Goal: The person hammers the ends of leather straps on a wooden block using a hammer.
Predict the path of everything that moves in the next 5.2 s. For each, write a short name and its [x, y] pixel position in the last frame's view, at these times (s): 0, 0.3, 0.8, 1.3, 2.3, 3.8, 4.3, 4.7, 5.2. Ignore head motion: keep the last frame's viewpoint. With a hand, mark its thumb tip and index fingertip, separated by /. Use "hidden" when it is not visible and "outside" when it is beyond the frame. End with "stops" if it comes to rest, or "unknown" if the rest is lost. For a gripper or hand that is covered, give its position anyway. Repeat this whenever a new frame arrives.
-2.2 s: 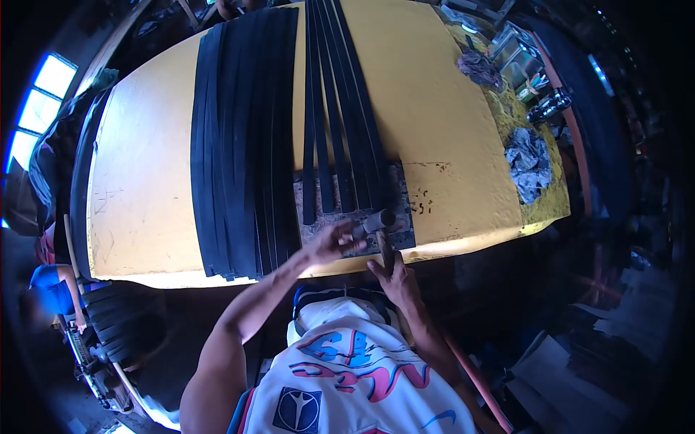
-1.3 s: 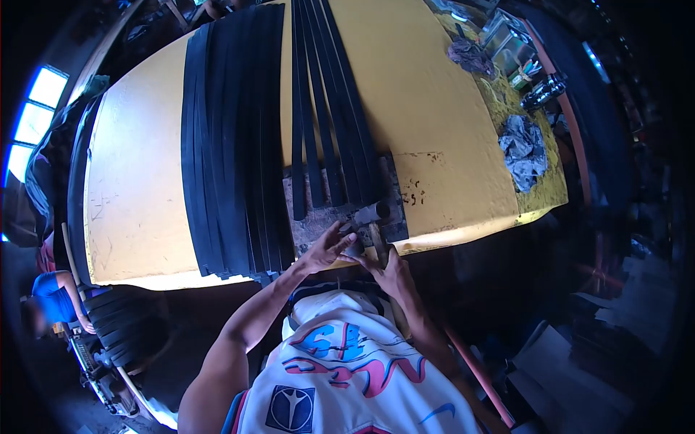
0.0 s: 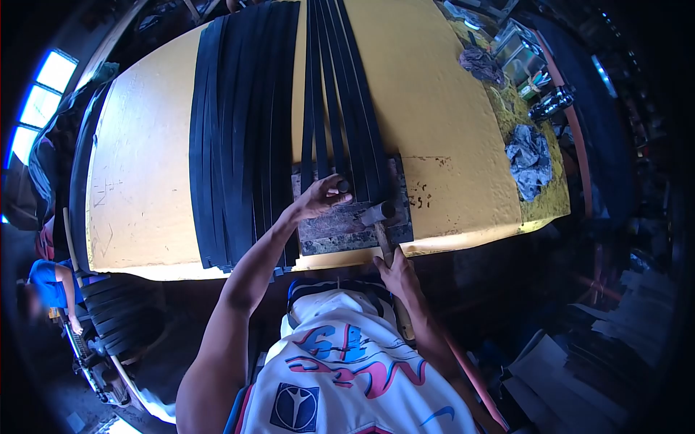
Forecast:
wooden-handled hammer: [384, 241] [384, 240] [384, 240] [384, 241] [398, 232] [402, 234] [523, 252] [402, 231] [412, 237]
metal strap-end punch: [343, 189] [343, 188] [343, 190] [345, 194] [352, 203] [362, 187] [363, 197] [361, 199] [371, 186]
left hand: [352, 198]/[350, 186] [353, 198]/[350, 187] [351, 200]/[347, 190] [349, 205]/[349, 192] [358, 211]/[355, 201] [368, 198]/[366, 188] [363, 206]/[364, 192] [366, 208]/[362, 196] [380, 195]/[377, 190]
right hand: [374, 258]/[392, 255] [375, 261]/[392, 256] [374, 262]/[391, 255] [376, 258]/[392, 257] [391, 245]/[402, 245] [397, 247]/[410, 246] [436, 243]/[429, 234] [395, 242]/[408, 240] [409, 251]/[418, 253]

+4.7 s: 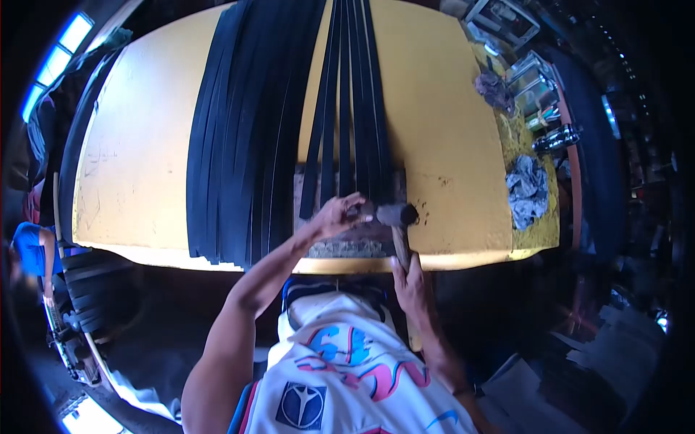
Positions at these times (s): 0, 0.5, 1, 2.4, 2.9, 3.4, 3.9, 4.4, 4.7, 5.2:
wooden-handled hammer: [402, 247] [408, 252] [409, 254] [405, 253] [405, 254] [405, 254] [426, 249] [403, 242] [417, 250] [409, 256]
metal strap-end punch: [364, 209] [376, 197] [381, 197] [379, 196] [378, 196] [378, 197] [379, 207] [373, 210] [383, 203] [397, 191]
left hand: [368, 220]/[365, 206] [383, 208]/[380, 202] [388, 207]/[386, 201] [387, 207]/[383, 201] [386, 207]/[382, 200] [384, 209]/[383, 200] [384, 219]/[384, 206] [378, 209]/[378, 194] [393, 215]/[388, 210] [404, 202]/[398, 199]
right hand: [395, 257]/[406, 257] [404, 267]/[412, 269] [404, 270]/[413, 267] [405, 280]/[401, 264] [407, 278]/[399, 263] [406, 279]/[401, 264] [417, 260]/[427, 251] [399, 255]/[413, 250] [411, 265]/[420, 266] [405, 270]/[414, 268]

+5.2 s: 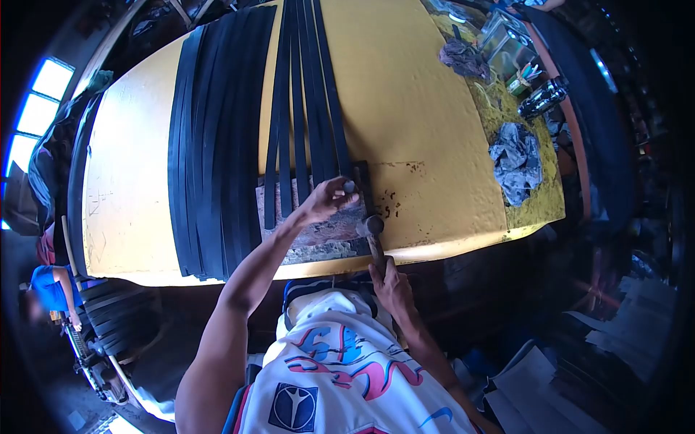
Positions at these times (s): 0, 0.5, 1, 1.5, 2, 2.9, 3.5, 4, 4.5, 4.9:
wooden-handled hammer: [377, 253] [378, 253] [378, 252] [378, 253] [378, 253] [379, 251] [378, 253] [378, 253] [500, 283] [386, 243]
metal strap-end punch: [350, 188] [347, 250] [351, 189] [348, 190] [349, 191] [348, 190] [349, 188] [350, 196] [351, 203] [350, 206]
left hand: [358, 198]/[354, 196] [354, 258]/[354, 257] [358, 196]/[355, 191] [356, 198]/[354, 194] [358, 200]/[355, 194] [355, 201]/[351, 192] [356, 198]/[352, 192] [355, 207]/[355, 195] [355, 215]/[354, 195] [352, 217]/[354, 200]
right hand: [371, 269]/[386, 265] [366, 278]/[382, 261] [371, 267]/[385, 264] [371, 266]/[386, 266] [371, 268]/[386, 266] [371, 267]/[387, 266] [372, 269]/[387, 266] [371, 272]/[385, 268] [408, 273]/[424, 250] [375, 258]/[391, 253]

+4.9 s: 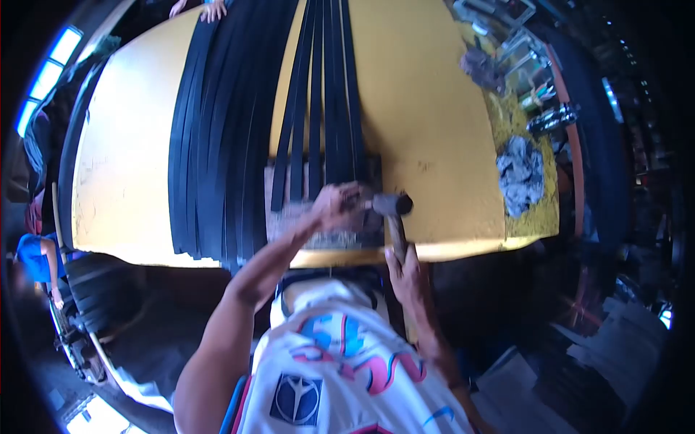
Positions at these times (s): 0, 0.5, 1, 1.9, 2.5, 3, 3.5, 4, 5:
wooden-handled hammer: [399, 238] [469, 209] [468, 216] stops
metal strap-end punch: [362, 197] [424, 214] stops
bunch of black leather straps: [323, 92] [323, 92] [323, 92] [321, 74] [321, 75] [322, 66] [368, 139] [410, 169] [447, 124]
left hand: [364, 208]/[367, 192] [432, 225]/[423, 215] [407, 227]/[410, 216] [312, 145]/[300, 143] [308, 125]/[318, 131] [321, 107]/[335, 114] [330, 58]/[355, 57] [413, 35]/[423, 47] [471, 135]/[460, 116]
right hand: [388, 252]/[402, 249] [464, 217]/[480, 209] [399, 176]/[407, 169] [336, 140]/[353, 143] [320, 144]/[338, 142] [319, 133]/[344, 130] [390, 290]/[429, 267] [441, 371]/[451, 356] [487, 217]/[482, 207]

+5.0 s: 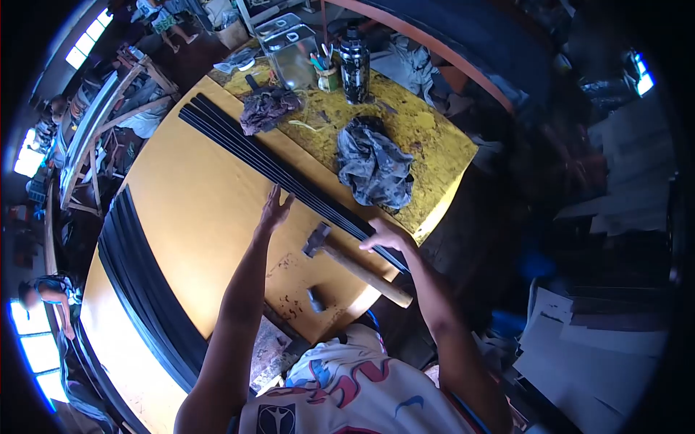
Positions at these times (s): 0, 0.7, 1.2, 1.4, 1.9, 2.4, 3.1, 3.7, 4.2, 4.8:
wooden-handled hammer: [353, 267] [353, 267] [353, 267] [342, 261] [340, 255] [307, 266] [316, 276] stops
bunch of black leather straps: [291, 181] [289, 170] [269, 160] stops
bunch of black leather straps: hidden hidden hidden hidden hidden hidden hidden [160, 357] [160, 359] [155, 370]
left hand: [293, 194]/[277, 183] [247, 296]/[237, 288] [226, 358]/[218, 354] [214, 390]/[209, 387] [247, 368]/[243, 361] [264, 363]/[263, 357] [216, 409]/[210, 408] [210, 398]/[203, 398] [201, 388]/[205, 387] [195, 401]/[190, 402]
right hand: [364, 251]/[362, 237] [405, 236]/[411, 233] [393, 243]/[405, 234] [342, 282]/[343, 276] [342, 276]/[349, 257] [311, 282]/[317, 264] [223, 388]/[218, 379] [202, 383]/[190, 369] [200, 384]/[190, 370] [183, 396]/[189, 375]

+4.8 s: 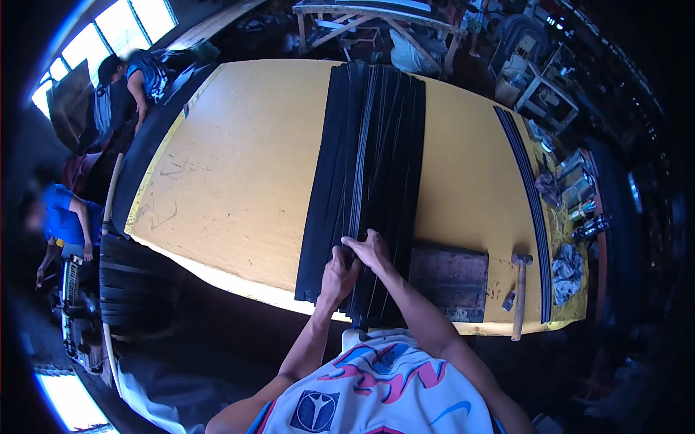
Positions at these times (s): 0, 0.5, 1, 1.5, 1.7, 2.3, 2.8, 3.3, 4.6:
bunch of black leather straps: [359, 190] [362, 194] [365, 189] [414, 221] [455, 270] [500, 225] [481, 216] [465, 199] [459, 193]
left hand: [357, 261]/[345, 254] [357, 260]/[354, 259] [358, 255]/[358, 258] [388, 158]/[401, 151] [392, 151]/[407, 147] [488, 67]/[497, 76] [451, 259]/[445, 255] [453, 235]/[459, 239] [446, 220]/[436, 226]
right hand: [342, 240]/[367, 236] [359, 234]/[354, 240] [360, 237]/[362, 240] [455, 311]/[467, 286] [486, 397]/[492, 383] [459, 407]/[464, 398] [464, 311]/[461, 305] [454, 248]/[456, 235] [463, 241]/[463, 238]

